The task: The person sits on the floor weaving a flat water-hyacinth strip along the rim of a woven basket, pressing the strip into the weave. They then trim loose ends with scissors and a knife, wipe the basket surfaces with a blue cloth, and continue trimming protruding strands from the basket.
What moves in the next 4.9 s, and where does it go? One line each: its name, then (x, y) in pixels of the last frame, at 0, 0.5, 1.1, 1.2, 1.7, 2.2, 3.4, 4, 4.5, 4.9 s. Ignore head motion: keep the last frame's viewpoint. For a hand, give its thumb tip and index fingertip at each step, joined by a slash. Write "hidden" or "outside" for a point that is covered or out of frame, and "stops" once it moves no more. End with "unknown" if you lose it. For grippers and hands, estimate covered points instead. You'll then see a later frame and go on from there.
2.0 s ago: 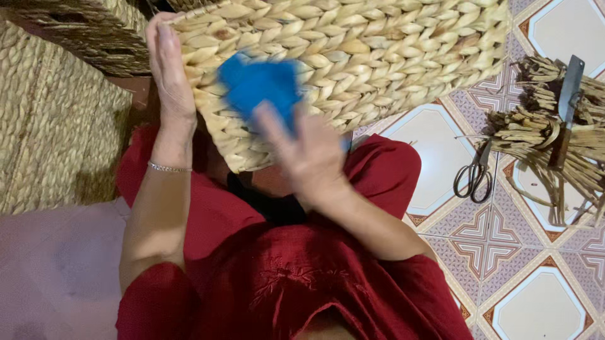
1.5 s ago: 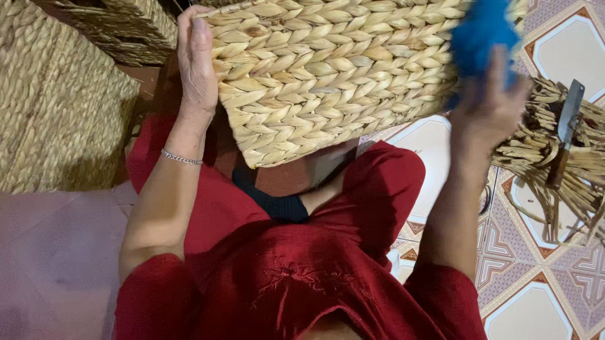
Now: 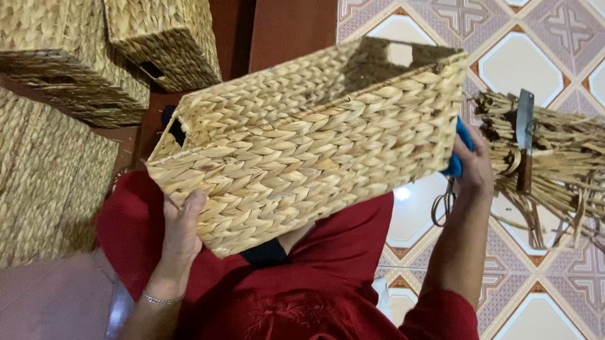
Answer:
woven rectangular water-hyacinth basket: (312, 142) (413, 93) (357, 93) (345, 98) (350, 101) (337, 112) (332, 86) (349, 70) (334, 74) (320, 64)
blue cloth: (458, 149) (592, 187) (293, 137) (280, 138) (315, 126) (363, 72) (405, 57) (254, 104) (482, 1) (256, 134)
left hand: (201, 192)/(188, 166) (236, 94)/(249, 88) (177, 63)/(216, 45) (131, 54)/(172, 28) (237, 15)/(237, 40) (253, 18)/(238, 65) outside/(210, 23) outside/(210, 34) outside/(205, 27) outside/(166, 21)
right hand: (455, 134)/(455, 118) (567, 155)/(590, 125) (320, 188)/(305, 160) (308, 186)/(277, 157) (351, 160)/(338, 141) (352, 135)/(358, 100) (420, 94)/(427, 67) (288, 145)/(262, 122) (462, 46)/(491, 1) (285, 164)/(270, 151)

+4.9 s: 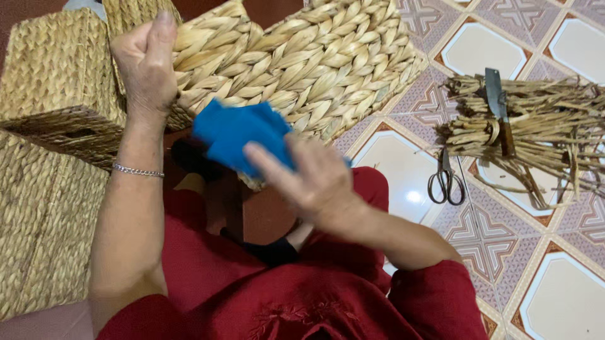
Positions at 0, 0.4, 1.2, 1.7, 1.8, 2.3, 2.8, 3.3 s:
woven rectangular water-hyacinth basket: (293, 76) (302, 90) (294, 91) (281, 94) (270, 88) (258, 114) (316, 117) (297, 128)
blue cloth: (244, 134) (436, 39) (443, 63) (406, 88) (389, 103) (380, 122) (374, 149) (279, 171)
left hand: (161, 17)/(161, 64) (173, 15)/(167, 53) (160, 28)/(168, 37) (185, 10)/(178, 27) (191, 7)/(182, 25) (203, 9)/(193, 31) (193, 61)/(192, 87) (157, 131)/(185, 137)
right hand: (274, 159)/(257, 144) (434, 63)/(443, 27) (443, 69)/(449, 44) (413, 101)/(416, 79) (391, 117)/(396, 93) (381, 145)/(382, 129) (372, 174)/(388, 148) (301, 197)/(288, 176)

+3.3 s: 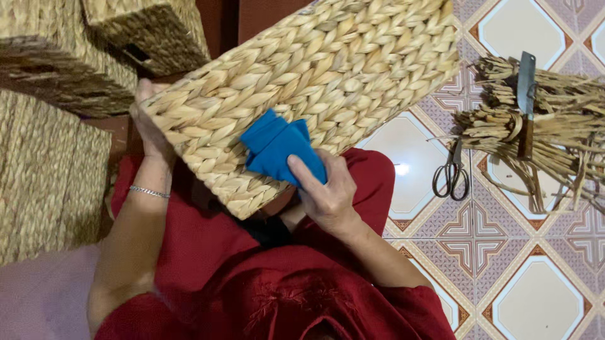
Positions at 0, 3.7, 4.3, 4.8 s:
woven rectangular water-hyacinth basket: (302, 94) (263, 99) (259, 96) (228, 104)
blue cloth: (281, 148) (374, 35) (399, 42) (399, 42)
left hand: (138, 78)/(173, 89) (154, 41)/(151, 65) (134, 32)/(136, 50) (147, 25)/(154, 39)
right hand: (301, 177)/(291, 156) (373, 49)/(380, 30) (452, 36)/(431, 46) (452, 117)/(444, 119)

